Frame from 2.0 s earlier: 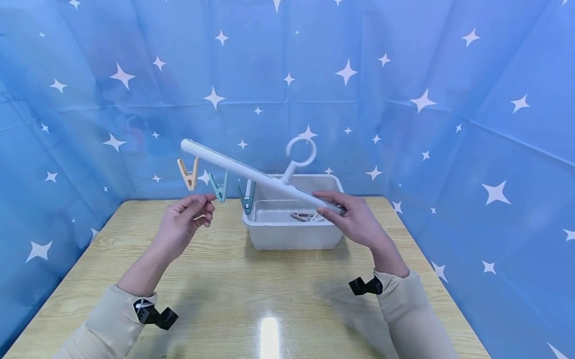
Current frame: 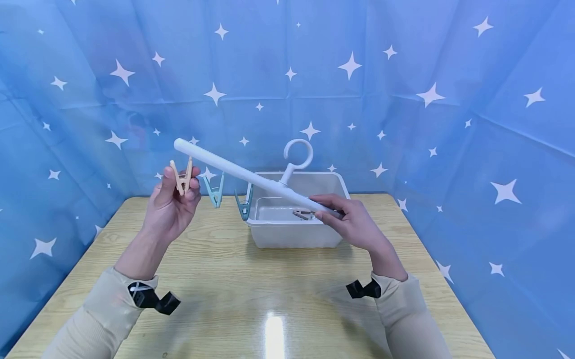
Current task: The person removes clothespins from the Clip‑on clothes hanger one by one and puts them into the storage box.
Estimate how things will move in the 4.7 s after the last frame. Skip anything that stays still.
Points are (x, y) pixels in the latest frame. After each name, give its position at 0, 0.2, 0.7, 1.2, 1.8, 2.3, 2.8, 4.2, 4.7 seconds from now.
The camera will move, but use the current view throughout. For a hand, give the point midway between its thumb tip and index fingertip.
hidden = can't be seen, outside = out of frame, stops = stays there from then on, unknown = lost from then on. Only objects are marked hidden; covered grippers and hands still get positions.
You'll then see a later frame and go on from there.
white clip-on clothes hanger: (266, 183) (266, 183) (265, 185) (265, 186) (265, 183) (272, 173) (275, 169) (280, 166) (281, 167)
orange clothespin: (182, 181) (182, 180) (185, 179) (187, 173) (184, 170) (193, 169) (202, 171) (236, 178) (245, 178)
light turquoise clothespin: (215, 194) (215, 194) (215, 196) (214, 197) (213, 194) (221, 179) (223, 174) (228, 169) (228, 169)
dark teal clothespin: (243, 206) (243, 206) (244, 207) (243, 209) (243, 207) (251, 196) (253, 192) (258, 189) (258, 190)
left hand: (189, 170) (189, 171) (194, 173) (199, 175) (197, 174) (206, 175) (213, 175) (245, 184) (257, 181)
right hand: (320, 208) (321, 208) (320, 209) (320, 211) (320, 210) (325, 205) (327, 204) (331, 204) (332, 205)

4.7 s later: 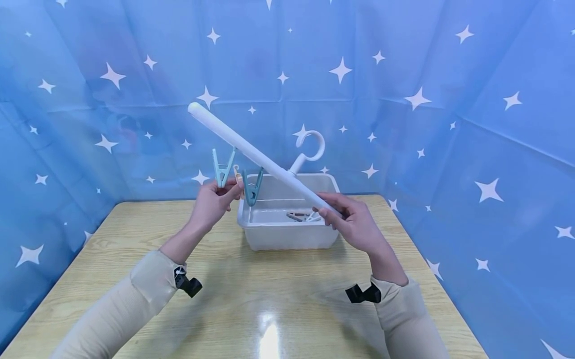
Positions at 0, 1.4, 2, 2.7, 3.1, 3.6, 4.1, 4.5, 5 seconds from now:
orange clothespin: (239, 181) (250, 185) hidden hidden hidden hidden hidden hidden hidden

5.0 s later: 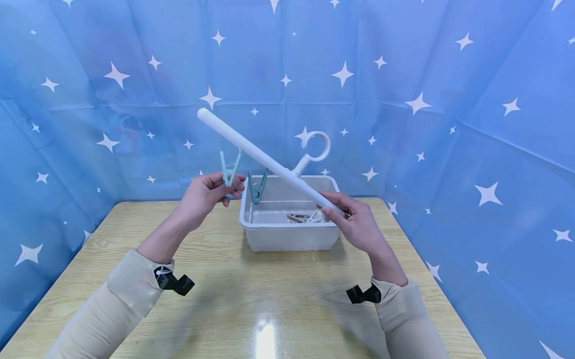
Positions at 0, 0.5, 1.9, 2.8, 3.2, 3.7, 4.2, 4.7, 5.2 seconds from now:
left hand: (248, 183) (244, 177) (236, 164) (237, 165) (238, 167) (238, 168) (237, 167) (240, 170) (241, 170)

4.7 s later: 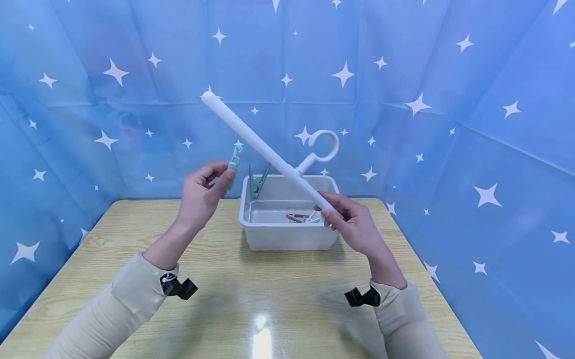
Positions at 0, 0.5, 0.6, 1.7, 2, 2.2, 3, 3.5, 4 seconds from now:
light turquoise clothespin: (234, 163) (233, 165) (233, 165) (242, 176) (247, 178) (249, 179) (254, 183) (256, 190) hidden
left hand: (241, 169) (241, 169) (241, 169) (251, 178) (254, 182) (257, 184) (261, 189) (263, 194) (264, 197)
right hand: (327, 205) (330, 203) (330, 203) (335, 202) (337, 202) stops

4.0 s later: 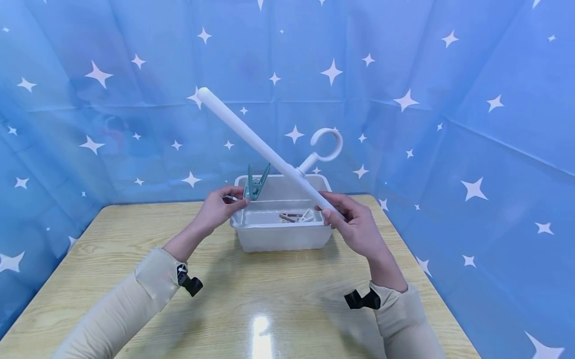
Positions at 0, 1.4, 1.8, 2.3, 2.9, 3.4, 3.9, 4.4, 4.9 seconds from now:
white clip-on clothes hanger: (282, 166) (280, 165) (281, 166) (279, 167) (279, 167) (276, 168) (275, 171) (272, 172) (271, 174)
left hand: (254, 197) (251, 193) (252, 192) (255, 193) (252, 190) (250, 185) (258, 180) stops
right hand: (329, 204) (325, 202) (326, 202) (325, 203) (324, 203) (322, 204) (320, 205) stops

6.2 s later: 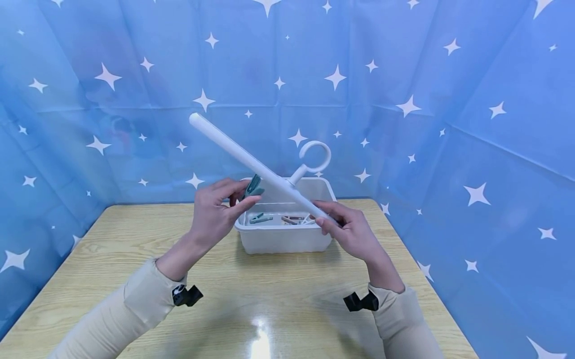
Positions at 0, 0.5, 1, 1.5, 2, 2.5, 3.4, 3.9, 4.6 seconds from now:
white clip-on clothes hanger: (274, 177) (272, 175) (281, 169) (284, 168) (286, 168) stops
dark teal clothespin: (254, 187) (253, 185) (254, 185) (250, 181) (249, 180) (247, 180) (251, 192) (254, 195) (257, 221)
right hand: (321, 214) (322, 211) (326, 207) (327, 206) (329, 207) stops

